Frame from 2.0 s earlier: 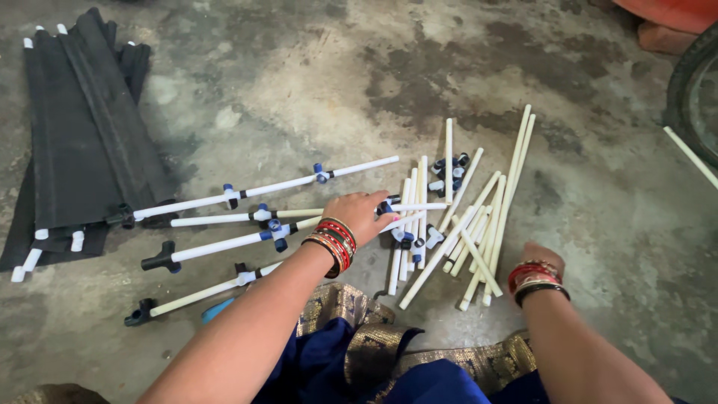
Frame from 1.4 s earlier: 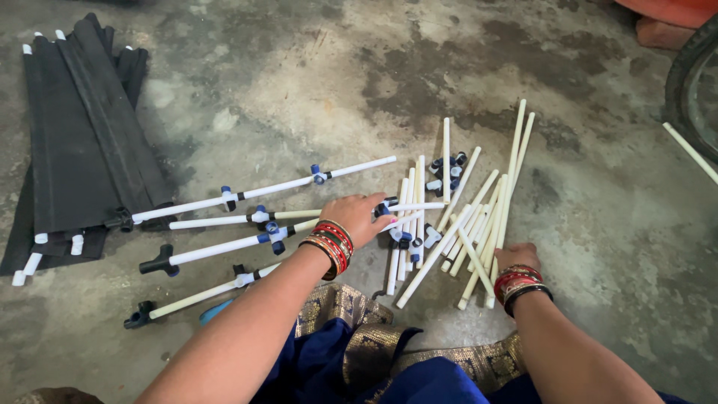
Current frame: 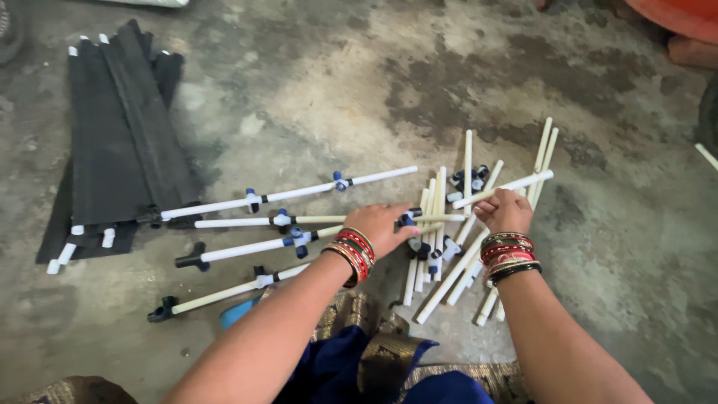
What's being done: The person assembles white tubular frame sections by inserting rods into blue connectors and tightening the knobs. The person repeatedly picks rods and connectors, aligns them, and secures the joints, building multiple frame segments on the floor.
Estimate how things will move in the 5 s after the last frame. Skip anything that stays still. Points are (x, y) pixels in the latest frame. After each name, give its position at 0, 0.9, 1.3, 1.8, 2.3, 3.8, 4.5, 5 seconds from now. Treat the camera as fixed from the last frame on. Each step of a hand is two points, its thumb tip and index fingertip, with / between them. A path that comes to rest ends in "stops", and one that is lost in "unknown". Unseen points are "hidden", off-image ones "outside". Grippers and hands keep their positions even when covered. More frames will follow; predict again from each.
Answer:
white tube frame section with blue connectors: (298, 240) (294, 240) (292, 238) (288, 235) (282, 227) (285, 236) (292, 238) (290, 233)
short white rod: (503, 189) (473, 186) (468, 185) (468, 177) (462, 177) (457, 180) (465, 166) (462, 170)
left hand: (418, 230)/(408, 205) (412, 209)/(401, 183) (411, 209)/(399, 185) (412, 204)/(402, 176) (409, 210)/(403, 187) (407, 215)/(399, 191) (413, 206)/(406, 179) (416, 209)/(406, 181)
right hand: (500, 188)/(497, 192) (470, 183)/(474, 182) (465, 183)/(460, 182) (459, 175)/(460, 176) (453, 176)/(453, 177) (448, 181)/(449, 177) (452, 172)/(451, 167) (452, 170)/(450, 167)

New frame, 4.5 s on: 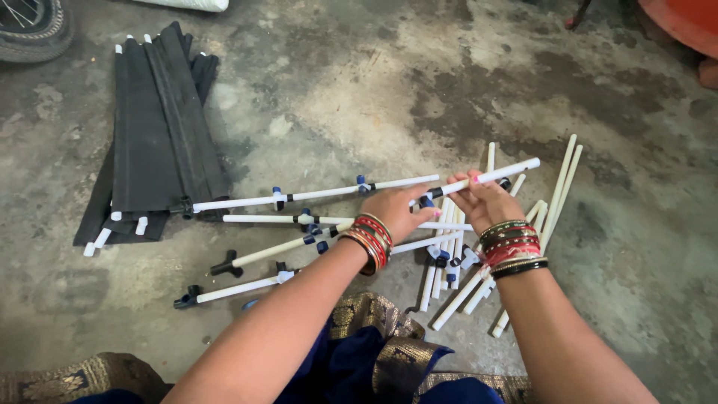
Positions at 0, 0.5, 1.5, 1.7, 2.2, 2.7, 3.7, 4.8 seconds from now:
white tube frame section with blue connectors: (316, 238) (315, 233) (315, 227) (315, 224) (314, 225) (316, 226) (313, 225) (299, 222)
short white rod: (489, 177) (486, 182) (487, 181) (488, 182) (485, 184) (491, 182) (494, 186) (466, 202)
left hand: (437, 214)/(431, 187) (439, 217)/(431, 189) (438, 218)/(432, 186) (436, 219)/(432, 186) (433, 218)/(427, 187) (437, 215)/(430, 184) (430, 217)/(429, 184) (407, 204)/(399, 178)
right hand: (476, 183)/(474, 178) (476, 181)/(473, 178) (473, 179)/(466, 183) (467, 179)/(463, 184) (469, 184)/(467, 185) (470, 179)/(467, 187) (484, 185)/(484, 186) (462, 200)/(458, 195)

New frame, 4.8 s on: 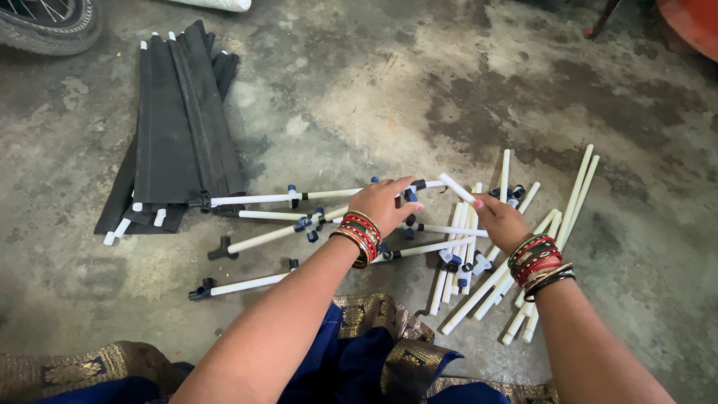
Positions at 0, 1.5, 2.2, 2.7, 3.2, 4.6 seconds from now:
white tube frame section with blue connectors: (313, 221) (306, 211) (310, 201) (310, 222) (308, 207) (310, 212)
short white rod: (480, 206) (478, 213) (481, 222) (478, 208) (477, 211) (485, 218)
left hand: (420, 207)/(414, 181) (425, 215)/(422, 189) (424, 236)/(429, 207) (421, 228)/(421, 203) (419, 229)/(423, 200) (424, 235)/(425, 204)
right hand: (476, 205)/(472, 200) (473, 212)/(468, 205) (463, 213)/(458, 217) (471, 213)/(467, 200) (462, 214)/(461, 207) (455, 213)/(454, 212)

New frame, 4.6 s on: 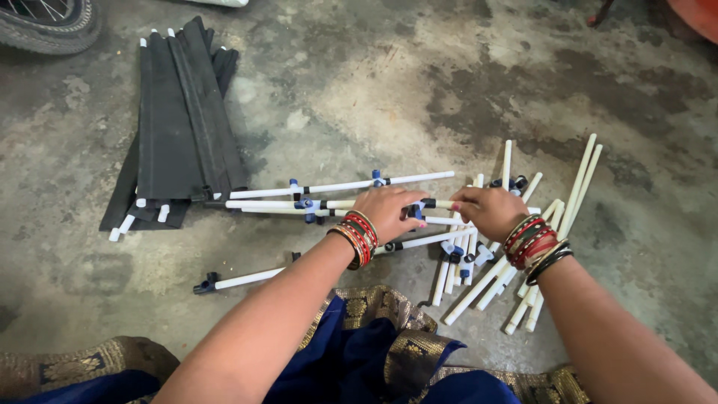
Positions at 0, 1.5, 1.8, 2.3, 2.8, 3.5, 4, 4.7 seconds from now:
white tube frame section with blue connectors: (311, 205) (316, 200) (311, 191) (282, 177) (281, 177) (286, 186) (302, 193) (302, 193)
short white rod: (487, 208) (458, 178) (446, 162) (400, 112) (392, 121) (420, 156) stops
white tube frame section with blue connectors: (337, 259) (337, 259) (337, 259) (337, 259) (314, 233) (320, 239) (320, 239) (327, 239)
left hand: (425, 226)/(425, 195) (343, 201)/(340, 184) (331, 192)/(329, 174) (298, 162)/(305, 156) (293, 168)/(302, 158) (308, 184)/(311, 173) (383, 228)/(380, 204) (390, 234)/(393, 211)
right hand: (456, 204)/(456, 203) (430, 248)/(426, 230) (421, 222)/(418, 215) (410, 224)/(406, 207) (413, 244)/(416, 223) (425, 240)/(428, 222) (515, 248)/(504, 238) (492, 236)/(504, 219)

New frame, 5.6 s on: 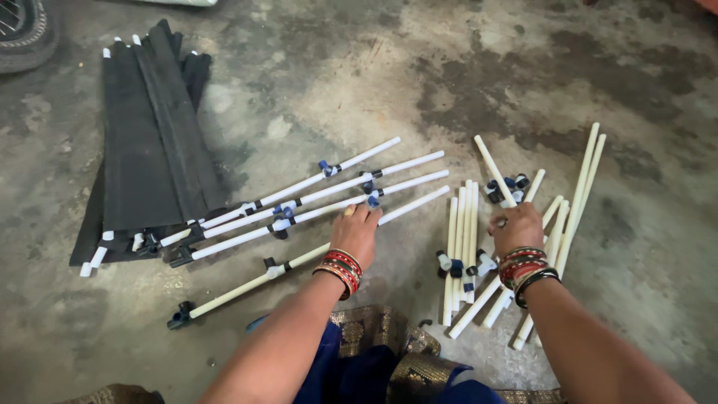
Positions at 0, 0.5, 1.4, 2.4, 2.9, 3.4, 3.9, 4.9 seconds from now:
blue and white connector: (499, 222) (513, 203) (551, 188) (527, 195) (525, 192) (496, 244) (481, 247) (481, 247)
short white rod: (496, 174) (504, 215) (504, 215) (504, 215) (504, 215) (504, 215) (504, 184) (513, 191)
left hand: (368, 232)/(378, 214) (389, 221)/(396, 210) (407, 223)/(441, 203) (388, 212)/(423, 194) (391, 214)/(419, 196) (388, 228)/(414, 209) (380, 229)/(406, 205) (378, 230)/(402, 206)
right hand: (495, 225)/(500, 217) (518, 206)/(528, 191) (552, 185)/(551, 174) (536, 185)/(527, 168) (540, 183)/(528, 174) (502, 240)/(502, 232) (497, 213)/(496, 182) (500, 222)/(495, 194)

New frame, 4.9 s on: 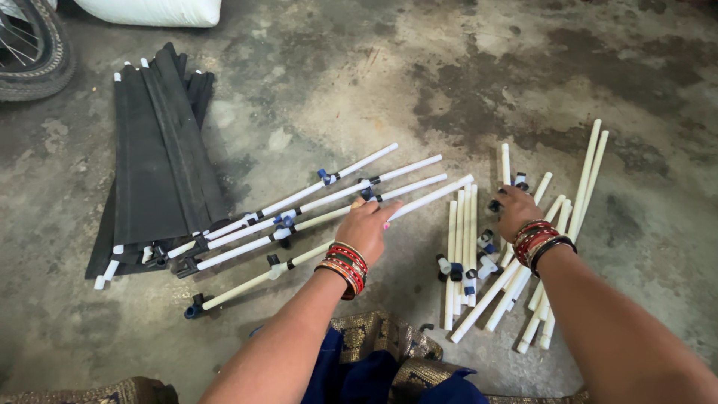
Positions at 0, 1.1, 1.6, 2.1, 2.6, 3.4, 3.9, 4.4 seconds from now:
blue, black and white connector: (497, 206) (480, 176) (467, 164) (475, 161) (480, 172) (505, 223) (487, 225) (487, 225)
short white rod: (507, 183) (498, 224) stops
right hand: (500, 218)/(495, 190) (487, 179)/(487, 162) (477, 171)/(483, 145) (492, 156)/(489, 159) (493, 153)/(488, 160) (519, 219)/(518, 216) (524, 212)/(523, 190) (515, 219)/(519, 208)

